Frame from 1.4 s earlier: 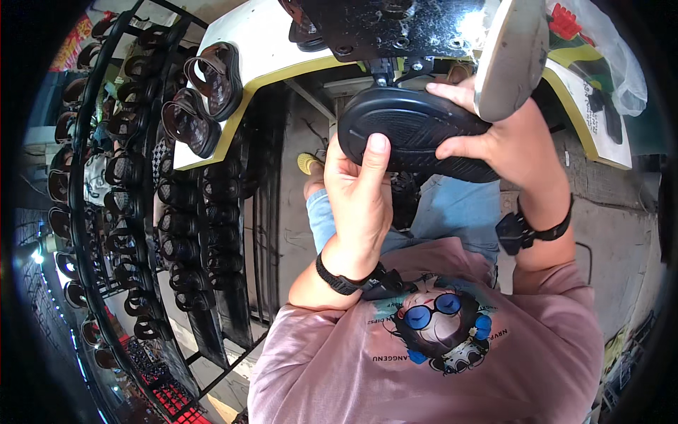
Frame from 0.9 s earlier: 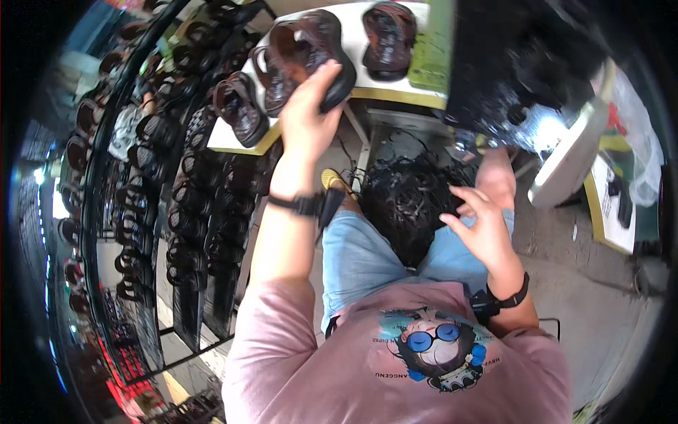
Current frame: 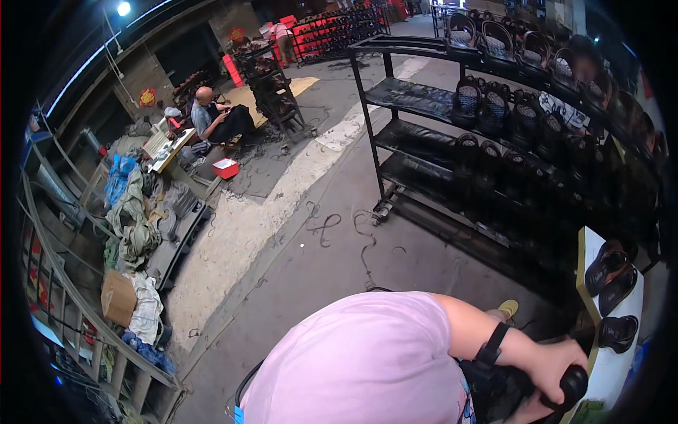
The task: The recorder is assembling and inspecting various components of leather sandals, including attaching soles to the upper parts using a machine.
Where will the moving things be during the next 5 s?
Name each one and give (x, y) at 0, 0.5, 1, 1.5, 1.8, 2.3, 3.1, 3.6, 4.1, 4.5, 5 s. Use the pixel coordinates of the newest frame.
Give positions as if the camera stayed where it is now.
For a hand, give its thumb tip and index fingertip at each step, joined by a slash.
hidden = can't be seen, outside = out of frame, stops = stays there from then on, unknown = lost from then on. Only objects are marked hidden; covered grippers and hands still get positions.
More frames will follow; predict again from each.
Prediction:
brown leather sandal with black sole: (570, 387) outside outside outside outside outside outside outside (556, 418) outside outside
left hand: (551, 397)/(573, 379) outside outside outside (567, 381)/(575, 379) (544, 414)/(570, 406) outside (542, 408)/(553, 404) (599, 372)/(605, 353) outside (555, 422)/(559, 421)
right hand: (549, 381)/(572, 378) (537, 417)/outside outside outside outside outside unknown

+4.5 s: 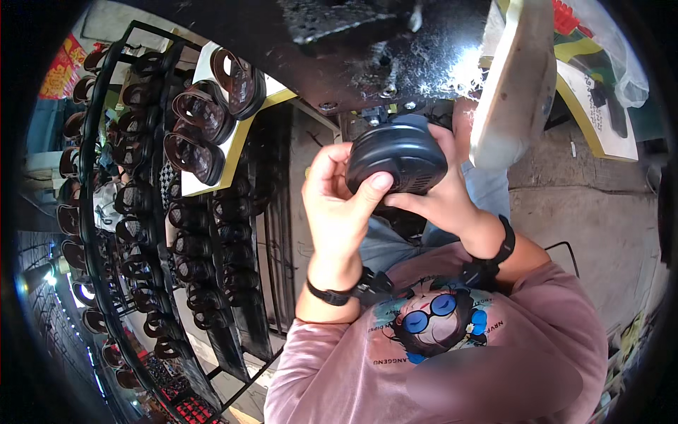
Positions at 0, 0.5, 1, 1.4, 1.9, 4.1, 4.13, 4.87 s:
brown leather sandal with black sole: (239, 82) (239, 82) (239, 82) (239, 82) (239, 82) (282, 273) (282, 273) hidden
brown leather sandal with black sole: (396, 159) (412, 163) (260, 46) (260, 56) (260, 56) (278, 250) (278, 251) hidden
pair of brown leather sandals: (198, 134) (198, 134) (198, 134) (198, 134) (198, 134) (321, 303) (322, 302) (287, 267)
left hand: (388, 177)/(362, 148) (352, 174)/(353, 143) (285, 91)/(276, 65) (278, 132)/(271, 122) (263, 163)/(257, 154) (318, 311)/(319, 312) (319, 311)/(320, 313) (307, 270)/(312, 268)
right hand: (387, 194)/(401, 139) (433, 173)/(443, 136) (517, 77)/(526, 51) (511, 64)/(531, 44) (507, 59)/(528, 38) (290, 256)/(295, 248) (290, 258)/(294, 250) (295, 219)/(297, 217)

